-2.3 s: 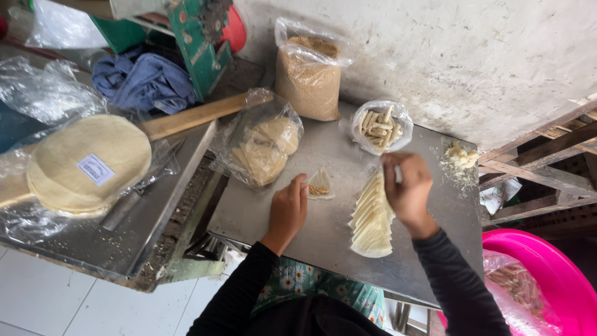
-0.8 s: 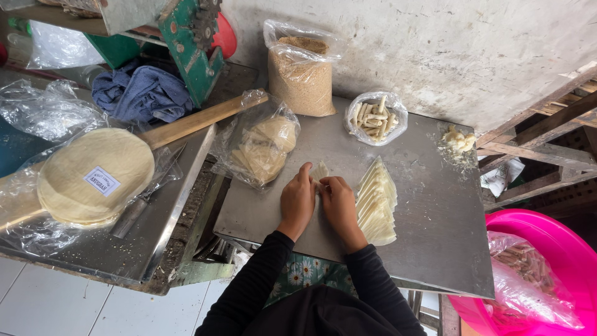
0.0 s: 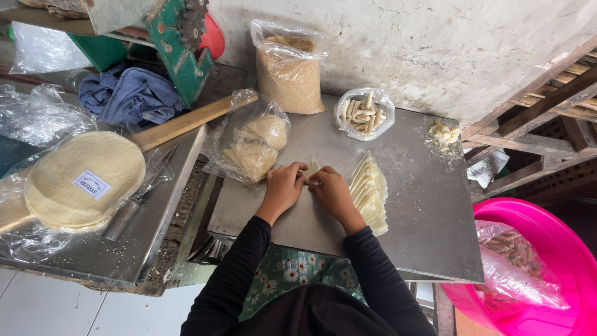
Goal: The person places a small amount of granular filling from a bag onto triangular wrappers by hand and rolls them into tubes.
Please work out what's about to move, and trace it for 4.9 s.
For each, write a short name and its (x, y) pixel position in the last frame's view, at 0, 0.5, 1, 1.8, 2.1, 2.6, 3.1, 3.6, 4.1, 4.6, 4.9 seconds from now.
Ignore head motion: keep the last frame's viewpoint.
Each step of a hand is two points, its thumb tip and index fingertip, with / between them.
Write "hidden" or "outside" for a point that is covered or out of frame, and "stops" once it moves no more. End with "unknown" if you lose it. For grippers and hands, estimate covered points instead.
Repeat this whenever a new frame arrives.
triangular pastry wrapper: (311, 174) (310, 171) (309, 172) (309, 175) (310, 172) (311, 170) (313, 152) (315, 151) hidden hidden hidden
left hand: (306, 177)/(306, 168) (306, 177)/(307, 168) (304, 170)/(305, 158) (309, 174)/(308, 160) (308, 169)/(305, 158) (307, 166)/(308, 160) (305, 150)/(300, 128) (316, 165)/(310, 147) (348, 217)/(343, 197) (357, 228)/(356, 209) (358, 232)/(357, 210)
right hand: (312, 185)/(311, 180) (311, 182)/(312, 179) (312, 176)/(317, 172) (315, 176)/(316, 174) (316, 171)/(318, 169) (315, 173)/(317, 170) (312, 151)/(321, 148) (313, 157)/(314, 150) (364, 111)/(368, 109) (344, 72)/(349, 65) (311, 51)/(315, 45)

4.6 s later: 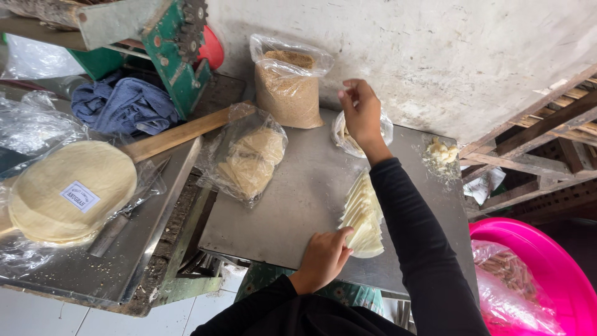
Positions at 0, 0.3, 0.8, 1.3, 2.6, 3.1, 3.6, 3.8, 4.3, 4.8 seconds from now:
clear plastic spoon: hidden (305, 70) (309, 64) (308, 67) (306, 55) (338, 79) (386, 211) (383, 237) (380, 245) (383, 248)
right hand: (342, 92)/(347, 85) (309, 70)/(313, 64) (323, 60)/(322, 57) (320, 70)/(320, 67) (323, 56)/(323, 55) (359, 85)/(358, 82) (409, 218)/(406, 212) (406, 242)/(403, 237) (403, 252)/(400, 247) (415, 262)/(408, 256)

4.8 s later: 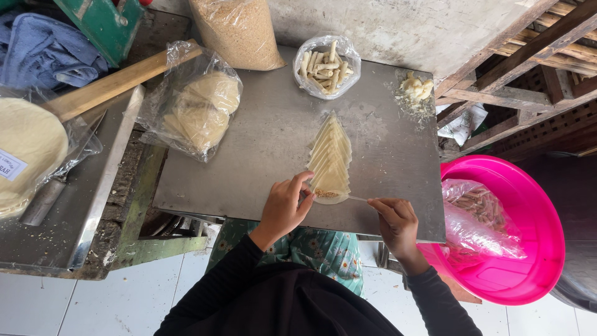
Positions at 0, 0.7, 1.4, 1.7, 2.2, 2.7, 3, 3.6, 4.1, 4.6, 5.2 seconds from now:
clear plastic spoon: (347, 196) (339, 90) hidden hidden hidden hidden hidden hidden hidden hidden hidden
left hand: (313, 196)/(312, 175) (316, 199)/(315, 177) (314, 200)/(318, 178) (317, 201)/(322, 182) (318, 203)/(324, 182) (319, 202)/(324, 181) (320, 196)/(328, 184) (323, 193)/(329, 181) (320, 188)/(321, 171) (323, 187)/(326, 176) (322, 186)/(325, 174)
right hand: (379, 207)/(371, 202) (364, 109)/(366, 108) (326, 84)/(328, 73) (354, 186)/(358, 181) (335, 196)/(340, 193) (331, 199)/(330, 191) (331, 199)/(330, 191) (329, 200)/(330, 192) (329, 187)/(334, 184) stops

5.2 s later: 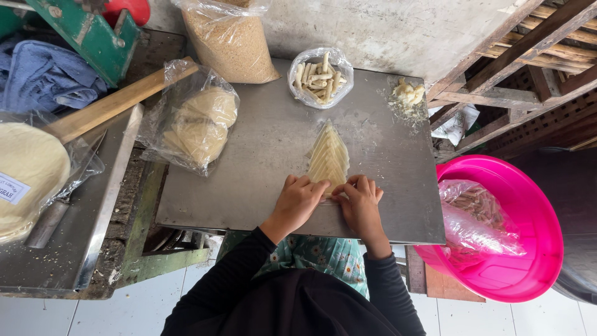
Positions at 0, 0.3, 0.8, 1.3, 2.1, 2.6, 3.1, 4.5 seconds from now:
triangular pastry wrapper: (329, 193) (329, 192) (329, 190) (331, 188) (331, 180) (333, 169) (325, 99) hidden
left hand: (325, 195)/(327, 184) (323, 190)/(320, 174) (324, 190)/(322, 177) (325, 191)/(327, 181) (324, 183)/(325, 165) (329, 173)/(327, 157) (338, 97)/(331, 87) (316, 188)/(315, 170)
right hand: (336, 197)/(337, 192) (334, 190)/(339, 187) (337, 191)/(339, 187) (338, 191)/(339, 187) (342, 165)/(349, 164) (336, 175)/(347, 163) (353, 171)/(363, 164) (325, 200)/(326, 198)

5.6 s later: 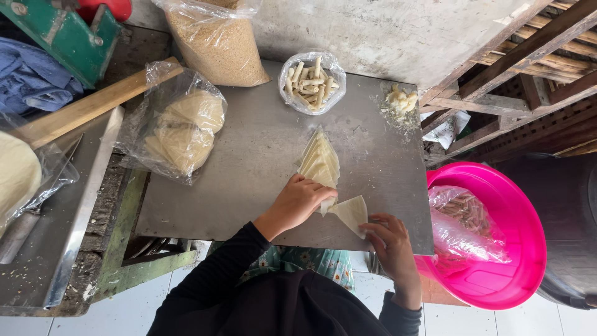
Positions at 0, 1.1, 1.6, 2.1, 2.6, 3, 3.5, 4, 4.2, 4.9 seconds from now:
triangular pastry wrapper: (351, 214) (373, 200) (314, 192) (264, 185) stops
clear plastic spoon: hidden hidden hidden hidden outside (230, 10) (230, 1) outside (239, 3) (227, 1)
left hand: (323, 201)/(334, 194) (317, 186)/(314, 168) (238, 188)/(235, 177) (243, 190)/(231, 174) (241, 191)/(239, 175) stops
right hand: (370, 236)/(362, 225) (386, 197)/(388, 195) (284, 163)/(283, 161) (280, 118)/(278, 113) outside (242, 19)/(243, 12) outside outside outside outside

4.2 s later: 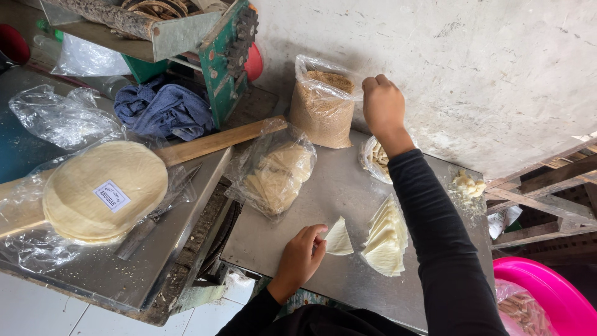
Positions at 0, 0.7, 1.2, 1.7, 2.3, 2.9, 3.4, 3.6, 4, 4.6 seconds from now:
clear plastic spoon: (354, 91) (350, 90) (350, 87) (357, 80) (364, 201) (350, 247) (356, 260) (353, 258) (349, 256) (384, 150)
right hand: (367, 89)/(367, 88) (360, 86)/(361, 87) (364, 87)/(363, 89) (378, 86)/(375, 86) (389, 209)/(385, 206) (371, 253)/(368, 247) (388, 278)/(376, 267) (379, 268)/(372, 260) (376, 268)/(365, 259) (407, 173)/(407, 177)

